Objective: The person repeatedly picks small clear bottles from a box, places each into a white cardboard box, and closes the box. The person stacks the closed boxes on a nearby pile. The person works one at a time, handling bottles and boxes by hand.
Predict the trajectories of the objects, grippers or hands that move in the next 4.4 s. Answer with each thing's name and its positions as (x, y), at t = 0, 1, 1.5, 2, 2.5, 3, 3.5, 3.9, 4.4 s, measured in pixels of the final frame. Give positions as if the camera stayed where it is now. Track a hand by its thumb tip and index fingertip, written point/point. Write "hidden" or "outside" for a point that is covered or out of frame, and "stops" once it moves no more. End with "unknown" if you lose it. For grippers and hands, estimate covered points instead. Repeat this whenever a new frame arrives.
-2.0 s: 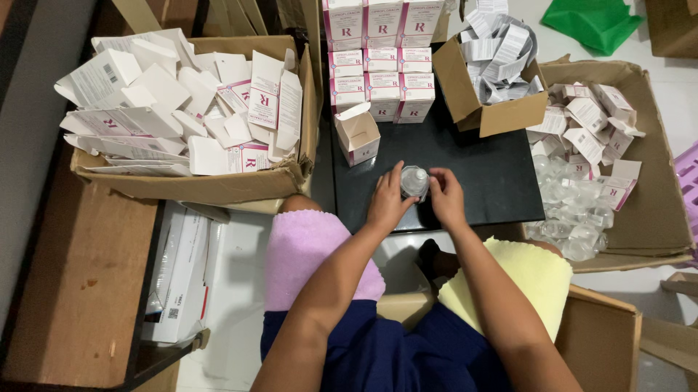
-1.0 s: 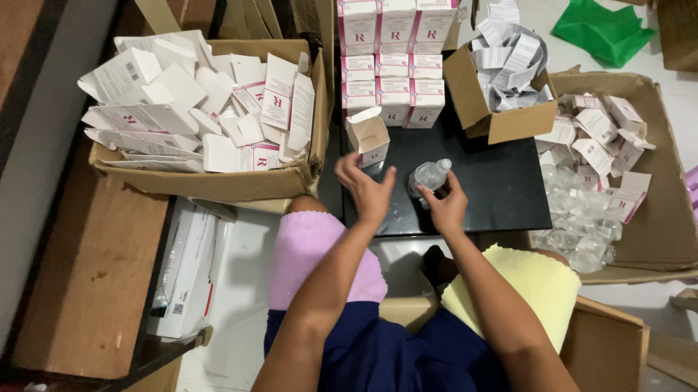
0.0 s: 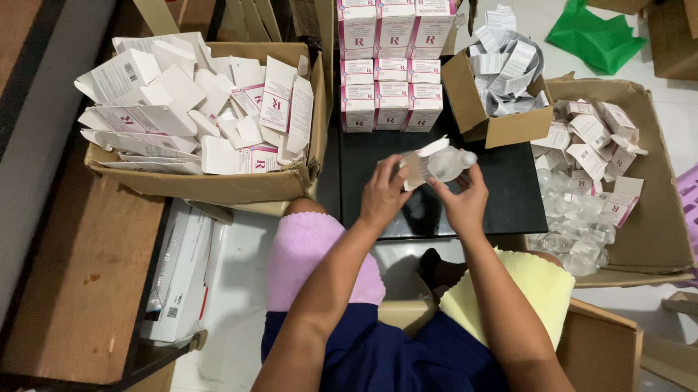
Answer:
clear bottle wrapped in a leaflet: (447, 164) (436, 184) (435, 181) (432, 182) (435, 187) hidden hidden hidden hidden
white and pink carton: (418, 167) (419, 170) (422, 170) (427, 178) (423, 181) (420, 177) (427, 180) stops
left hand: (411, 191)/(408, 167) (418, 199)/(407, 174) (421, 198)/(409, 177) (424, 202)/(410, 179) (423, 208)/(419, 177) (422, 203)/(430, 176) (432, 206)/(412, 166) (430, 206)/(414, 171) (426, 206)/(414, 171)
right hand: (431, 180)/(456, 153) (430, 200)/(444, 167) (425, 198)/(447, 177) (430, 201)/(444, 169) (434, 205)/(441, 169) (434, 181)/(438, 163) (439, 178)/(440, 170) (427, 186)/(434, 181) (428, 191)/(422, 186)

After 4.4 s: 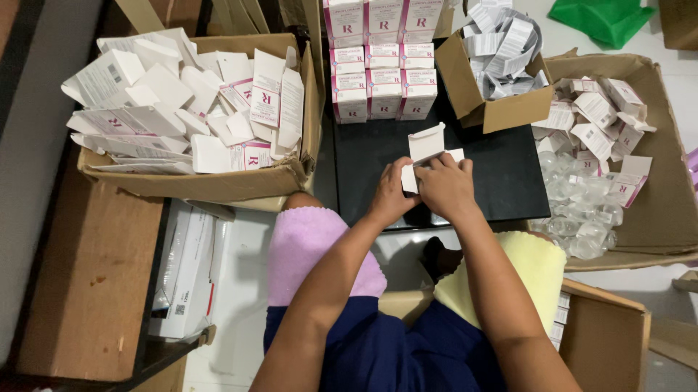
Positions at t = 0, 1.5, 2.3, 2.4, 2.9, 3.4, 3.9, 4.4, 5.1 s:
white and pink carton: (423, 168) (431, 167) (427, 168) (426, 168) (427, 167) (408, 84) (345, 47) stops
left hand: (423, 194)/(409, 160) (425, 190)/(418, 163) (423, 188)/(406, 167) (424, 189)/(408, 166) (424, 190)/(420, 178) (371, 139)/(350, 118) (370, 131)/(357, 113) (367, 128)/(349, 109) (389, 144)/(385, 128)
right hand: (424, 179)/(418, 175) (457, 154)/(460, 134) (443, 177)/(445, 171) (440, 178)/(443, 172) (431, 192)/(438, 173) (410, 109)/(424, 75) (353, 65)/(354, 31) (343, 65)/(343, 33) (414, 138)/(400, 125)

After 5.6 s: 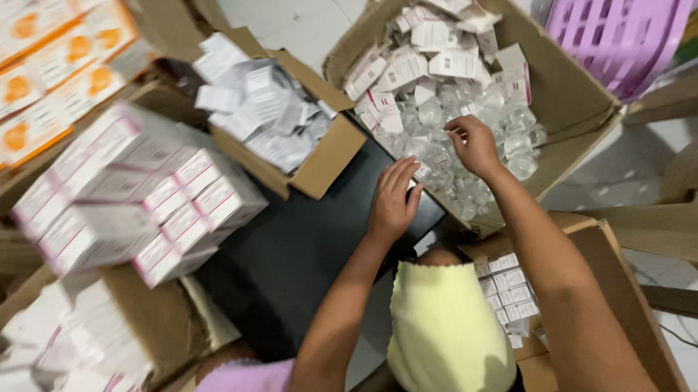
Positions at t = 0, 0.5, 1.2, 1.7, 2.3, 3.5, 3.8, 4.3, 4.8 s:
small clear bottle: hidden (422, 137) (432, 172) (433, 167) (331, 254) (231, 307) stops
white and pink carton: hidden hidden hidden (467, 22) (426, 233) outside outside outside (263, 365)
left hand: (420, 187)/(415, 167) (429, 185)/(424, 166) (435, 198)/(409, 166) (436, 192)/(409, 159) (329, 252)/(324, 242) (309, 310)/(253, 286) (316, 310)/(269, 281) (316, 304)/(251, 281) (328, 336)/(245, 299)
right hand: (452, 135)/(448, 127) (415, 146)/(425, 127) (438, 98)/(443, 82) (476, 59)/(471, 57) (490, 145)/(519, 131) (295, 281)/(290, 275) (302, 257)/(296, 251) (300, 307)/(290, 303) (326, 218)/(316, 227)

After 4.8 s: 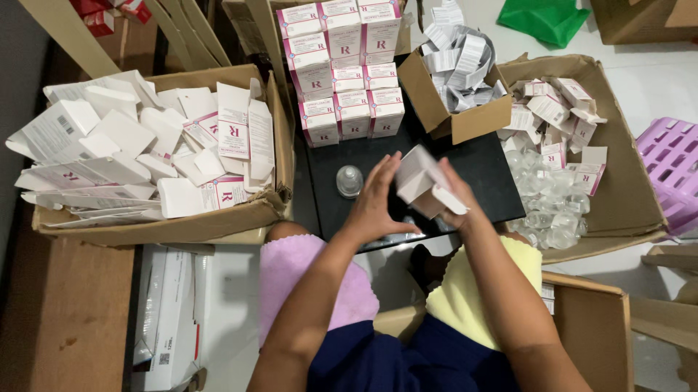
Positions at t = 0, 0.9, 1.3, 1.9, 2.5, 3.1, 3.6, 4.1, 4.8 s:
small clear bottle: (349, 181) (349, 181) (349, 174) (381, 205) (381, 194) (381, 190) (383, 189) (388, 191) (408, 184)
white and pink carton: (426, 184) (411, 158) stops
folded white paper leaflet: hidden hidden (393, 208) (372, 183) (392, 205) (394, 205) (393, 204) (388, 205) (396, 190)
left hand: (416, 232)/(394, 161) (399, 203)/(376, 165) (357, 195)/(330, 152) (383, 225)/(374, 187) (386, 212)/(367, 181) (378, 205)/(368, 182) (384, 203)/(370, 179) (384, 210)/(372, 188) (392, 192)/(382, 153)
right hand: (443, 161)/(426, 167) (473, 91)/(474, 91) (401, 208)/(393, 199) (393, 194)/(385, 185) (393, 208)/(395, 195) (396, 199)/(399, 192) (397, 201)/(400, 200) (379, 209)/(403, 181) (404, 203)/(416, 182)

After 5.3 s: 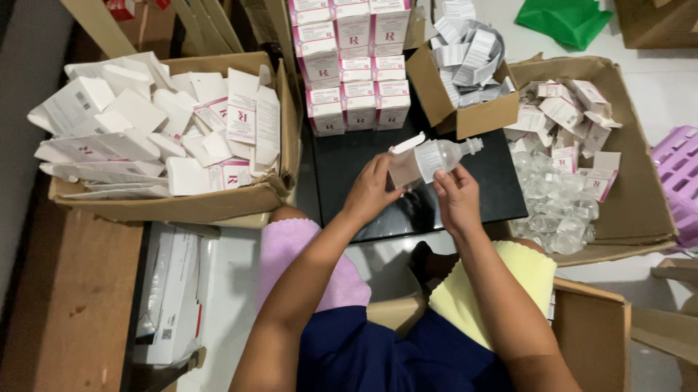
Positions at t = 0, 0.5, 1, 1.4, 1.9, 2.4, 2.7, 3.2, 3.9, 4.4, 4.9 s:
small clear bottle: (443, 157) (403, 176) (401, 176) (400, 177) (403, 181) (412, 187) (421, 182) hidden hidden hidden hidden
white and pink carton: (405, 166) (401, 167) (397, 168) (397, 170) (398, 172) (401, 178) stops
left hand: (402, 189)/(396, 156) (398, 203)/(385, 166) (401, 201)/(381, 164) (402, 202)/(382, 164) (399, 203)/(381, 164) (399, 209)/(385, 166) (400, 211)/(390, 170) (407, 217)/(400, 174) (398, 204)/(383, 168) stops
right hand: (439, 173)/(439, 161) (400, 196)/(418, 163) (401, 193)/(414, 161) (406, 193)/(416, 162) (405, 200)/(414, 163) (408, 206)/(420, 174) (407, 207)/(415, 170) (417, 196)/(418, 172) (408, 192)/(399, 178) (402, 199)/(398, 192) (396, 196)/(395, 183)

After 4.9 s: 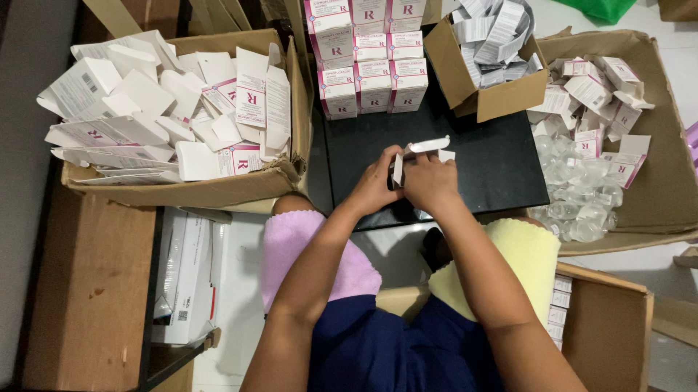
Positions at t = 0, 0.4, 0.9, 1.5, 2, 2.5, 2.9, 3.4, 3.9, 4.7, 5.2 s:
small clear bottle: hidden (415, 166) hidden hidden hidden hidden hidden hidden hidden (360, 25) (360, 25)
white and pink carton: (417, 162) (418, 157) (415, 156) (414, 164) (414, 163) (414, 155) (389, 11) (385, 11) (395, 15) (410, 139) (393, 152)
left hand: (407, 189)/(400, 148) (410, 180)/(393, 149) (409, 186)/(404, 157) (408, 184)/(396, 154) (406, 176)/(392, 159) (398, 160)/(385, 144) (373, 132)/(356, 115) (372, 120)/(356, 107) (372, 123)/(361, 111) (404, 159)/(382, 123) (396, 176)/(376, 136)
right hand: (409, 181)/(408, 167) (450, 160)/(445, 145) (425, 168)/(434, 155) (431, 164)/(432, 159) (427, 176)/(425, 172) (419, 174)/(425, 149) (404, 29)/outside (399, 30)/outside (413, 34)/outside (416, 166)/(435, 128) (427, 150)/(424, 136)

